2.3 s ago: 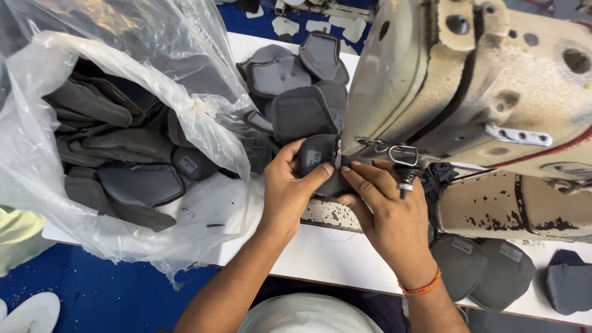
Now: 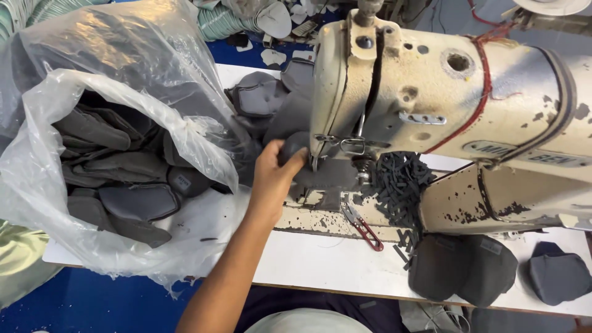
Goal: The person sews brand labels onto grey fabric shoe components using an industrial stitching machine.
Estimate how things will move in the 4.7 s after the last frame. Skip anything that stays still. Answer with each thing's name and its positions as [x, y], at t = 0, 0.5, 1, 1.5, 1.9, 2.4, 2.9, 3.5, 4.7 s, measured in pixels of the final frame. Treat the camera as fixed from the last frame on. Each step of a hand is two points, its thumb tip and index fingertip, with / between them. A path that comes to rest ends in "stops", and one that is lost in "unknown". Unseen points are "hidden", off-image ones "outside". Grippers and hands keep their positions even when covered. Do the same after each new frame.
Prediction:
grey labelled shoe tongue: [319, 166] [307, 164] [307, 154] [290, 149] stops
grey labelled shoe tongue: [189, 181] [189, 181] [189, 181] [154, 189] [307, 268] [319, 255] [317, 248] [322, 247] [333, 280]
blue-grey padded shoe tongue: [292, 115] [272, 129] [273, 86] [223, 130] stops
blue-grey padded shoe tongue: hidden hidden [259, 135] [255, 159] stops
short dark grey fabric strip: hidden hidden hidden hidden hidden [385, 204] [392, 219] [321, 263] [331, 273]
left hand: [306, 152]/[303, 153] [299, 159]/[300, 154] [298, 155]/[284, 145] [183, 188]/[154, 177] [301, 276]/[292, 265] [309, 253]/[300, 250] [304, 249]/[302, 248] [311, 274]/[315, 258] [318, 273]/[318, 269]

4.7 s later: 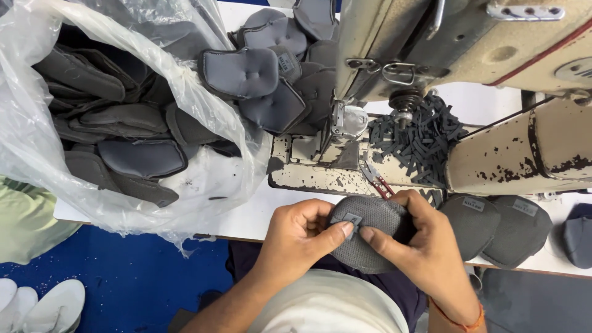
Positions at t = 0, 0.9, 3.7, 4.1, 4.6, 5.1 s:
grey labelled shoe tongue: [372, 233] [346, 156] [351, 128] stops
short dark grey fabric strip: [361, 229] [332, 138] hidden hidden [330, 136] [333, 132]
left hand: [347, 229]/[346, 225] [321, 137]/[323, 141] [321, 129]/[319, 132] [323, 137]/[308, 134] [321, 133]/[316, 139] [325, 128]/[312, 110]
right hand: [366, 236]/[380, 209] [342, 136]/[352, 113] unknown

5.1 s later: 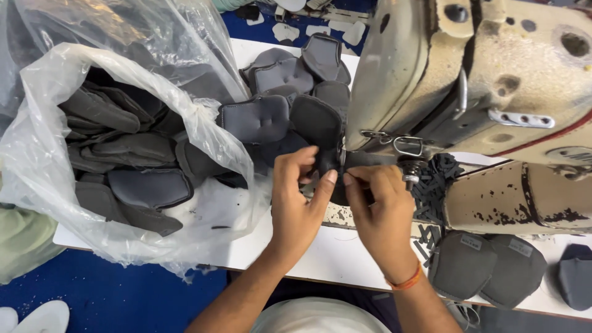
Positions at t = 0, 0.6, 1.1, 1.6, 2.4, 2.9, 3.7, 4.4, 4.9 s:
short dark grey fabric strip: [340, 178] [345, 184] [347, 183] [347, 181] [348, 180] stops
left hand: [333, 174]/[320, 155] [330, 182]/[317, 163] [344, 185]/[342, 180] [342, 183]/[342, 178] [345, 180]/[342, 177] [335, 179]/[333, 168] [340, 184]/[330, 161] [335, 179]/[330, 158] [334, 178]/[329, 159]
right hand: [346, 179]/[353, 173] [351, 190]/[358, 182] [351, 187]/[364, 181] [347, 185]/[352, 181] [352, 185]/[359, 182] [365, 180]/[368, 181] [355, 184]/[361, 184] [363, 179]/[368, 186] [362, 179]/[365, 184]

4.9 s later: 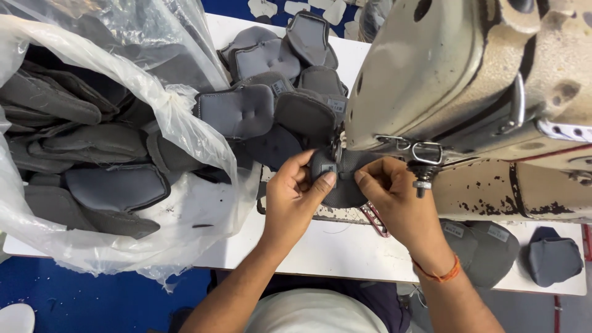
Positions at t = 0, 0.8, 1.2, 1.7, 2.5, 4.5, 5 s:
grey labelled shoe tongue: [344, 179] [330, 165] [331, 165] [331, 161] [342, 165] [326, 109] [311, 109]
grey labelled shoe tongue: [168, 154] [168, 154] [168, 154] [168, 154] [168, 154] [168, 154] [181, 143]
blue-grey padded shoe tongue: [234, 112] [234, 112] [234, 112] [234, 112] [234, 112] [267, 58] [242, 61]
left hand: [331, 176]/[325, 153] [321, 162]/[314, 142] [332, 164]/[324, 145] [333, 160]/[324, 139] [329, 156]/[324, 137] [315, 102]/[296, 89] [205, 153]/[161, 138]
right hand: [360, 175]/[363, 180] [347, 159]/[356, 149] [347, 195]/[354, 164] [344, 200]/[347, 164] [532, 207]/[523, 201] unknown

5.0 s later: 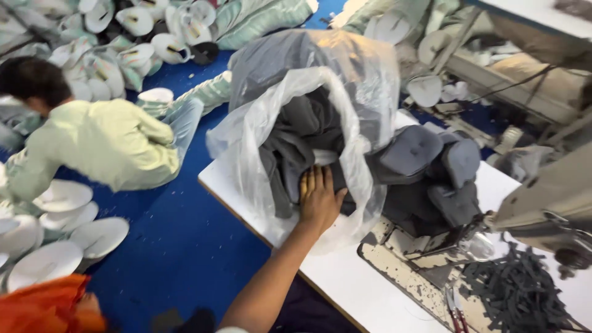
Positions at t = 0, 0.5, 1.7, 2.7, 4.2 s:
grey labelled shoe tongue: [333, 178] [332, 172] [407, 285] [487, 319] outside
short dark grey fabric strip: hidden hidden [522, 318] [467, 324] [454, 323]
left hand: [344, 192]/[326, 168] [330, 178]/[317, 172] [396, 270]/[394, 270] [467, 331]/[472, 317] outside

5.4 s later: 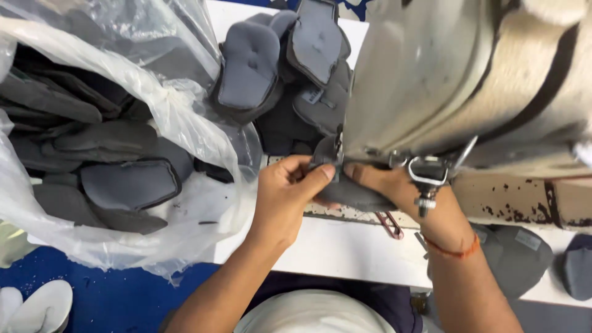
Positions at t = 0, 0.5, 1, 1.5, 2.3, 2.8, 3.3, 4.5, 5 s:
grey labelled shoe tongue: [350, 180] [350, 163] [351, 166] [364, 166] [377, 159] [370, 161] [351, 174] [370, 161] [371, 165]
short dark grey fabric strip: [339, 169] hidden hidden hidden hidden hidden hidden [347, 183] [348, 180]
left hand: [328, 169]/[333, 168] [336, 155]/[338, 155] [333, 153]/[335, 154] [339, 151]/[343, 151] [337, 154]/[340, 152] [343, 161]/[347, 154] [319, 185]/[300, 152] [342, 189]/[339, 181] [343, 187]/[341, 181]
right hand: [350, 177]/[362, 150] [357, 188]/[368, 157] [348, 202]/[359, 153] [589, 252]/outside unknown

